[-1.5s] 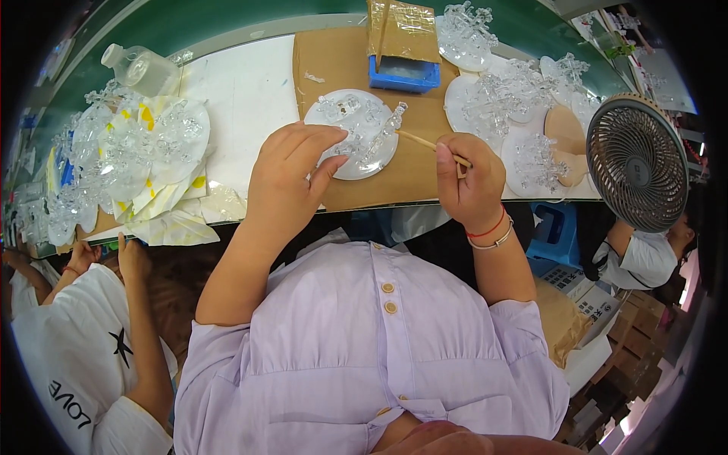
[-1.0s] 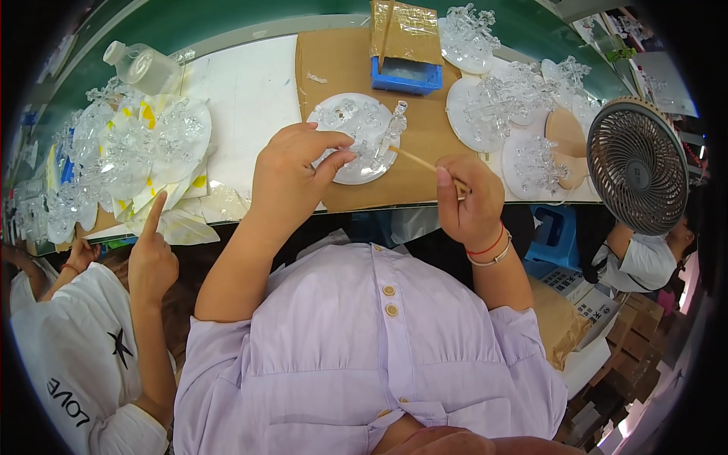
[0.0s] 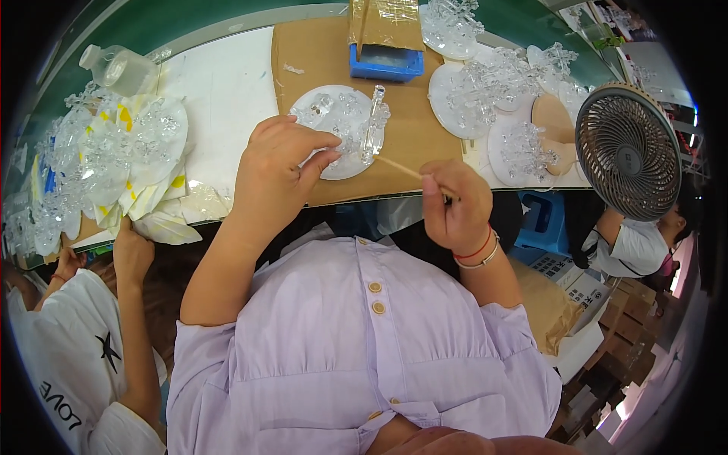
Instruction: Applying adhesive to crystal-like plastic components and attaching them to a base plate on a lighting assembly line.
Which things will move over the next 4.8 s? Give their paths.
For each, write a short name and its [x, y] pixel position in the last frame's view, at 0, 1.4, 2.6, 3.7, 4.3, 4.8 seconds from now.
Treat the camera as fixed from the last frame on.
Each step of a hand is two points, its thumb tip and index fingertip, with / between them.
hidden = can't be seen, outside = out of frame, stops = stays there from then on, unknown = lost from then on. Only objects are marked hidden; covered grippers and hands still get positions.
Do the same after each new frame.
crystal cross ornament on white round base: [339, 131] [344, 135] [345, 138] [346, 139] stops
wooden-handled glue brush: [412, 174] [424, 152] [417, 178] [414, 183] [377, 205] [429, 168]
left hand: [333, 151]/[331, 144] [344, 161]/[341, 151] [350, 163]/[347, 158] [350, 164]/[355, 156] [362, 167]/[361, 158] [354, 168]/[359, 160]
right hand: [424, 177]/[431, 179] [436, 154]/[442, 154] [429, 180]/[437, 185] [426, 184]/[431, 187] [391, 216]/[397, 219] [440, 164]/[445, 163]

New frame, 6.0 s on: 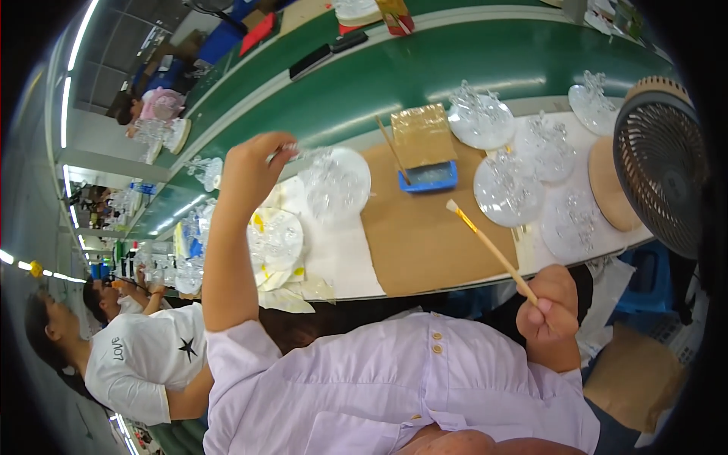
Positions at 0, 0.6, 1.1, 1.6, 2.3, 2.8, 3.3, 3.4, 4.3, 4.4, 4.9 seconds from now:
crystal cross ornament on white round base: [333, 182] [344, 109] stops
crystal cross ornament on white round base: [208, 173] [208, 173] [208, 173] [232, 162] [252, 148] [198, 95] [302, 254] [306, 251] [353, 232] [365, 232] [370, 230]
wooden-handled glue brush: [493, 250] [481, 241] [439, 216] [445, 211] [456, 209] [421, 151] [439, 152] [445, 152] [429, 141] stops
wooden-handled glue brush: [392, 150] [392, 150] [392, 150] [392, 150] [392, 150] [392, 150] [392, 150] [392, 150] [406, 154] [406, 155] [421, 158]
left hand: [291, 152]/[290, 143] [308, 93]/[297, 73] [206, 180]/[206, 176] [223, 158]/[213, 135] [229, 132]/[224, 129] [150, 98]/[148, 95] [282, 218]/[274, 212] [291, 220]/[281, 216] [344, 201]/[334, 201] [356, 204]/[347, 198] [351, 229]/[340, 208]
right hand: [522, 314]/[540, 301] [520, 298]/[524, 284] [460, 285]/[446, 271] [451, 274]/[430, 263] [448, 260]/[452, 245] [420, 128]/[428, 128] [428, 122]/[441, 118] [438, 122]/[447, 118] [400, 137]/[411, 135] [403, 139]/[413, 136] [419, 156]/[423, 151]

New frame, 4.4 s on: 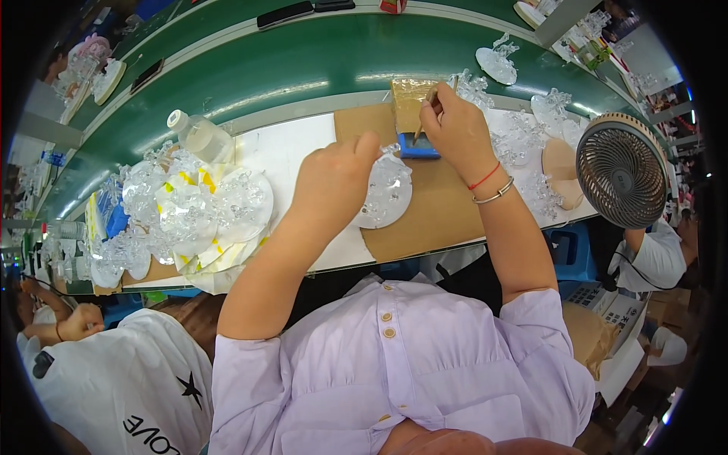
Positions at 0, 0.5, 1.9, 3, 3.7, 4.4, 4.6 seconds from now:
wooden-handled glue brush: [424, 118] [441, 124] [493, 200] [417, 228] [415, 207] [416, 206] [398, 203]
left hand: [372, 157]/[366, 149] [351, 186]/[344, 162] [342, 209]/[334, 195] [360, 167]/[362, 142] [360, 166]/[362, 154] stops
right hand: [425, 104]/[433, 103] [438, 122]/[442, 118] [523, 220]/[525, 212] [429, 240]/[428, 233] [432, 217]/[429, 209] [436, 213]/[435, 205] [418, 204]/[415, 197]

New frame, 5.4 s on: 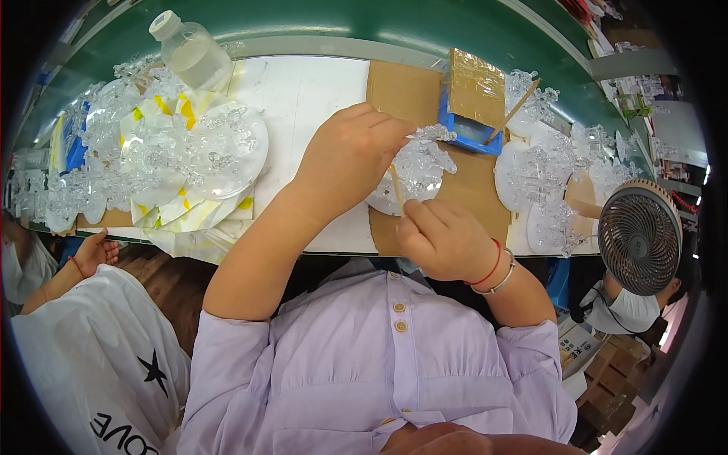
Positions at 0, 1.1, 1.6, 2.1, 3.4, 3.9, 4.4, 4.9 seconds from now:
wooden-handled glue brush: [399, 196] [440, 165] [447, 193] [447, 201] [440, 213] [460, 183] [461, 178] [469, 179]
right hand: [408, 235]/[407, 226] [443, 161]/[450, 164] [457, 198]/[464, 199] [452, 214]/[460, 213] [451, 223]/[456, 222] [469, 182]/[475, 184] [468, 176]/[477, 176] [477, 181]/[481, 181]

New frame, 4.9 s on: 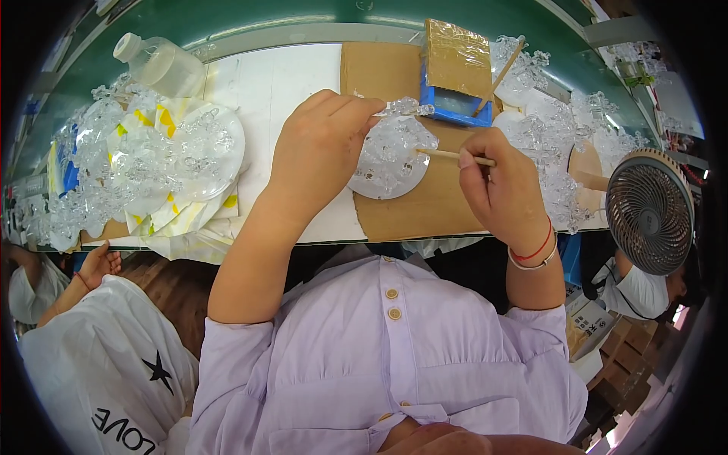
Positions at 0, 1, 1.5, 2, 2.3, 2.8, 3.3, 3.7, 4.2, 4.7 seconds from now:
wooden-handled glue brush: [453, 156] [483, 118] [509, 131] [534, 176] [471, 219] [442, 212] [432, 199] [421, 189] [439, 181] [435, 173]
right hand: [462, 157]/[467, 157] [494, 121]/[494, 117] [530, 136]/[527, 135] [575, 214]/[570, 206] [502, 251]/[506, 241] [461, 229]/[464, 228] [452, 214]/[453, 210] [436, 221]/[435, 214] [453, 201]/[458, 192] [446, 186]/[450, 181]

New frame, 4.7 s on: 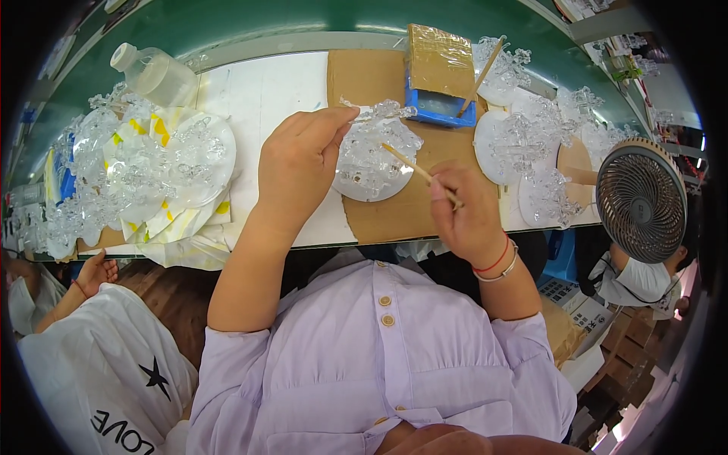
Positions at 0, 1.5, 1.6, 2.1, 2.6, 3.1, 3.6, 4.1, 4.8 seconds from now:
wooden-handled glue brush: [421, 173] [406, 188] [407, 188] [382, 178] [369, 166] [365, 147] [380, 146] [408, 147] [429, 160]
left hand: [343, 126]/[352, 114] [350, 126]/[353, 114] [350, 126]/[354, 113] [347, 125]/[351, 113] [351, 125]/[355, 113] [352, 124]/[354, 114] [350, 126]/[355, 113] [350, 127]/[355, 113] [362, 196]/[375, 168]
right hand: [433, 185]/[436, 179] [436, 216]/[437, 207] [437, 211]/[439, 204] [405, 200]/[404, 193] [378, 191]/[382, 183] [377, 172]/[382, 168] [388, 149]/[395, 149] [415, 142]/[423, 145] [435, 159]/[444, 159]

